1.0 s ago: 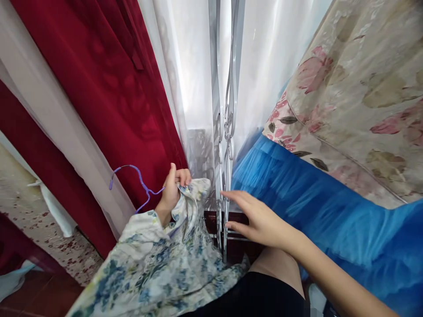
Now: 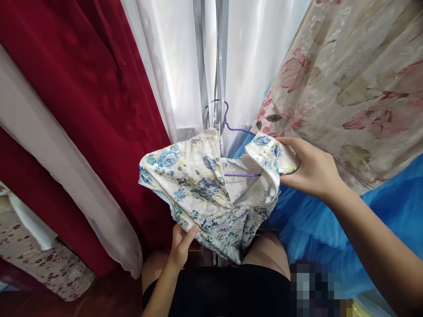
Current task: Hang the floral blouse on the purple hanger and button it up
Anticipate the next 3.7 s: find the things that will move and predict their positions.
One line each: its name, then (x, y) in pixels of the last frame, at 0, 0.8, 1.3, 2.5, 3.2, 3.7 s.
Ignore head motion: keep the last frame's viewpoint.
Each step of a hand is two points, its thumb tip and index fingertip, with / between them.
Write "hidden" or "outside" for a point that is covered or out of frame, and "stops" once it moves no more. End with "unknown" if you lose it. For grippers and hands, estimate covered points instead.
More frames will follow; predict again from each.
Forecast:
white and blue floral blouse: (208, 194) (216, 204) (231, 196) (230, 195) (243, 188) (249, 219)
purple wire hanger: (226, 132) (224, 144) stops
left hand: (197, 225)/(201, 215) (200, 235)/(196, 227) (222, 242)/(216, 229) (231, 160)/(234, 163) (189, 185)/(190, 188) (239, 200)/(242, 201)
right hand: (270, 169)/(272, 140) (221, 230)/(220, 244) (227, 239)/(225, 254) (230, 167)/(228, 178) (251, 201)/(249, 209) (251, 220)/(248, 223)

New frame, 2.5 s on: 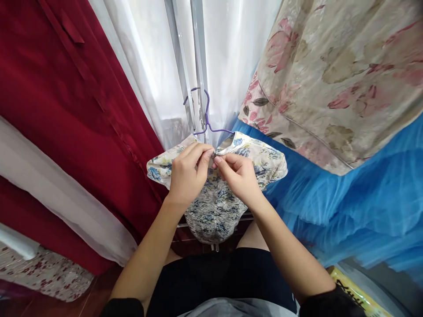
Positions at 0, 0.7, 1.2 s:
white and blue floral blouse: (215, 187) (232, 177) (238, 208)
left hand: (213, 149)/(218, 152) (179, 179)/(179, 181) (226, 190)/(230, 191)
right hand: (214, 157)/(213, 168) (240, 190)/(238, 198) (240, 208)/(238, 211)

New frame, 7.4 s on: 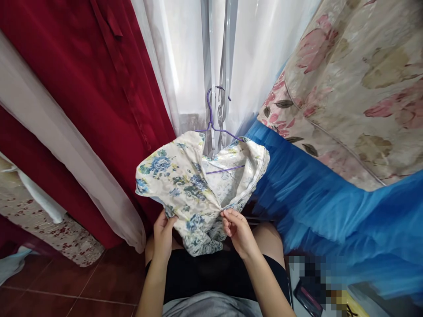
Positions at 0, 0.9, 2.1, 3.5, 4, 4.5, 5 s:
white and blue floral blouse: (202, 189) (207, 184) (207, 180) (262, 230) (212, 195) (214, 186) (219, 186)
right hand: (223, 211)/(222, 217) (213, 142)/(213, 152) (210, 196)/(215, 204) unknown

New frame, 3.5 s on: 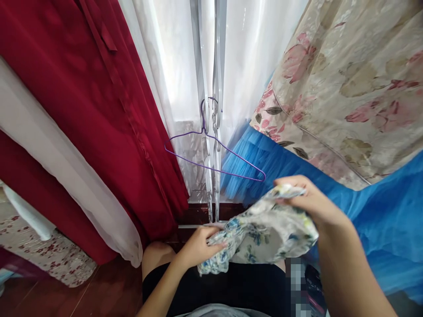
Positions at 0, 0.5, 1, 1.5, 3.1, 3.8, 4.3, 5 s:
white and blue floral blouse: (261, 233) (210, 202) (211, 192) (216, 192) (209, 184) (207, 191) (214, 197) (229, 186)
purple wire hanger: (206, 143) (206, 143) (206, 143) (201, 136) (233, 126) (220, 127) (222, 137) (222, 137)
left hand: (228, 246)/(224, 244) (179, 201)/(168, 214) (155, 163)/(165, 159) (168, 144)/(164, 151) unknown

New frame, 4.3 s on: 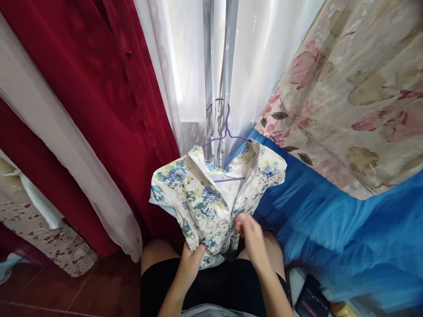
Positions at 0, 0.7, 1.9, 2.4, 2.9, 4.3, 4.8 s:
white and blue floral blouse: (215, 198) (231, 188) (228, 192) (227, 186) (233, 192) (227, 222) (207, 193)
left hand: (204, 244)/(201, 234) (221, 230)/(221, 225) (230, 155)/(229, 159) (203, 142)/(204, 144) (194, 188)/(196, 192) (175, 196)/(170, 200) (186, 161)/(188, 162)
right hand: (244, 214)/(243, 227) (223, 227)/(226, 238) (232, 162)/(235, 172) (226, 171)/(231, 179) (246, 199)/(246, 204) (245, 197)/(249, 200) (241, 181)/(227, 173)

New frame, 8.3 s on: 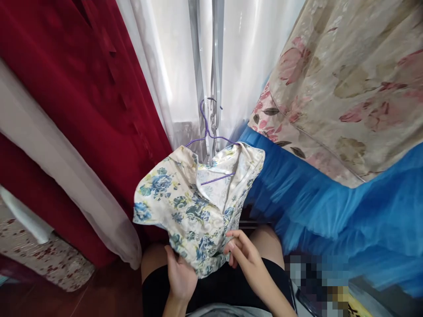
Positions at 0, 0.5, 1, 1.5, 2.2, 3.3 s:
white and blue floral blouse: (198, 207) (200, 206) (207, 192) (208, 191) (205, 196) (228, 212)
left hand: (170, 239)/(186, 226) (205, 250)/(202, 240) (189, 232)/(184, 227) (218, 231)/(218, 236) (203, 170)/(209, 159) (207, 205)/(210, 208)
right hand: (230, 240)/(225, 236) (214, 214)/(216, 222) (218, 219)/(226, 231) (220, 202)/(221, 210) (214, 169)/(218, 177) (221, 235)/(220, 222)

